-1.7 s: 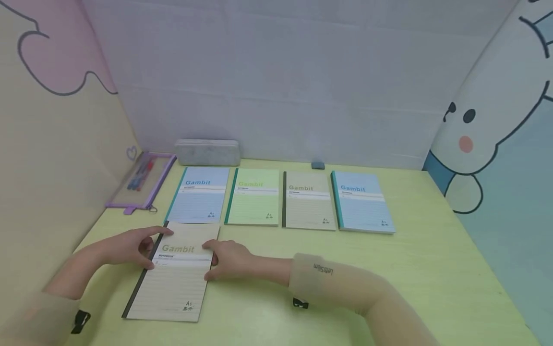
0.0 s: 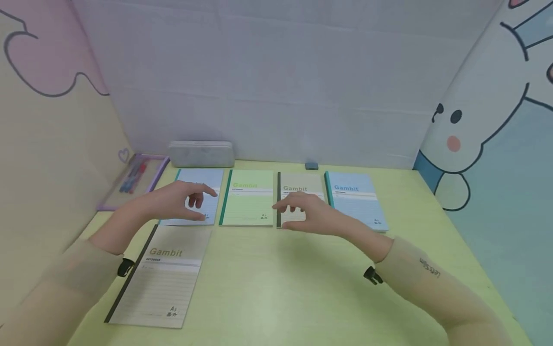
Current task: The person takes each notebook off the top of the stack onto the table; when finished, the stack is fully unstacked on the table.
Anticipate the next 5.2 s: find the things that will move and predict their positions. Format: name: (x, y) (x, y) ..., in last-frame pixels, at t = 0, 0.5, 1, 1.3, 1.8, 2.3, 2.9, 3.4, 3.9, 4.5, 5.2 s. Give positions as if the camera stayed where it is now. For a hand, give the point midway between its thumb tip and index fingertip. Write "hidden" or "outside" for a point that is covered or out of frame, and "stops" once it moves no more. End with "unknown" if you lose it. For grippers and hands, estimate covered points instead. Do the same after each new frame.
left hand: (209, 209) (250, 193) (294, 188) (310, 184) (331, 195) (336, 201) (337, 201) (339, 197) (341, 197) (335, 189) (323, 178)
right hand: (277, 218) (332, 198) (363, 191) (370, 189) (368, 194) (367, 199) unknown

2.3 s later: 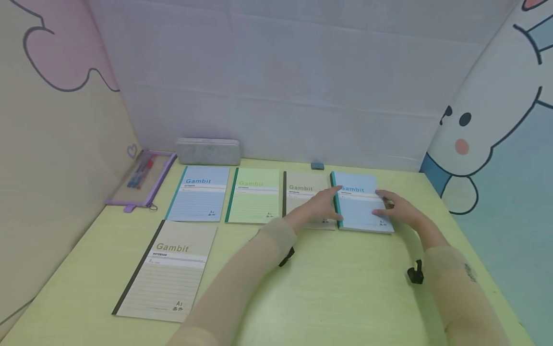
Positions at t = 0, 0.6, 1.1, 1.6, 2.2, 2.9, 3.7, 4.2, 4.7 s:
blue Gambit notebook: (362, 201) (362, 199) (365, 198) (367, 194) (366, 195) (358, 191) (333, 192) (308, 201) (277, 222)
left hand: (342, 201) (343, 201) (345, 197) (347, 197) (341, 189) (330, 178) (302, 175) (276, 182) (246, 203)

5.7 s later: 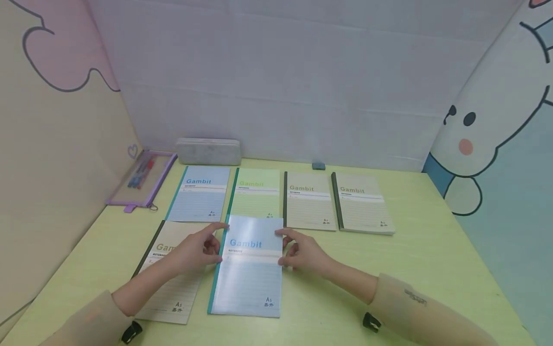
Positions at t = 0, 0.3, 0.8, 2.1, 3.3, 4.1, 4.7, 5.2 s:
left hand: (224, 243) (223, 254) (224, 256) (290, 181) (340, 192) (341, 198) (343, 196) (344, 194)
right hand: (275, 248) (272, 255) (271, 257) (356, 187) (382, 192) (375, 201) (381, 195) (384, 189)

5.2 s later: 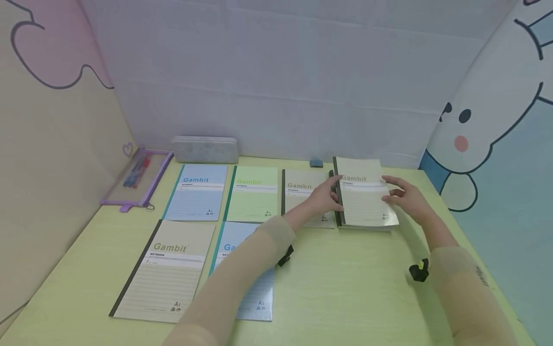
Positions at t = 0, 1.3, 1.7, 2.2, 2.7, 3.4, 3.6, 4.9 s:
beige Gambit notebook: (365, 191) (367, 181) (363, 185) (346, 206) (328, 241) (315, 271) stops
left hand: (342, 191) (343, 180) (335, 180) (316, 197) (300, 229) (292, 255) (290, 257) (331, 198)
right hand: (381, 186) (384, 174) (379, 177) (365, 195) (345, 226) (331, 255) (329, 257) (365, 195)

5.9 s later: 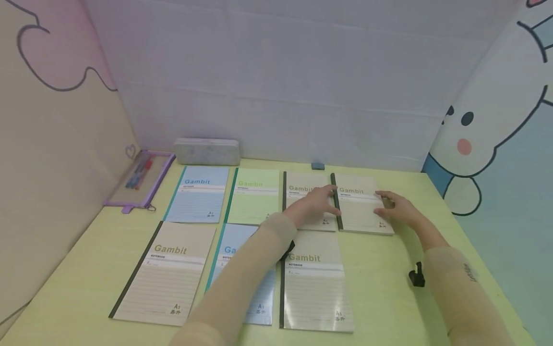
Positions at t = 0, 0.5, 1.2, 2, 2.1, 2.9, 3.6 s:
beige Gambit notebook: (361, 203) (363, 201) (366, 200) (376, 196) (377, 199) (394, 238) (386, 277)
left hand: (338, 199) (339, 198) (345, 198) (355, 193) (356, 195) (361, 224) (354, 259)
right hand: (374, 200) (376, 197) (378, 193) (389, 188) (391, 189) (407, 217) (399, 254)

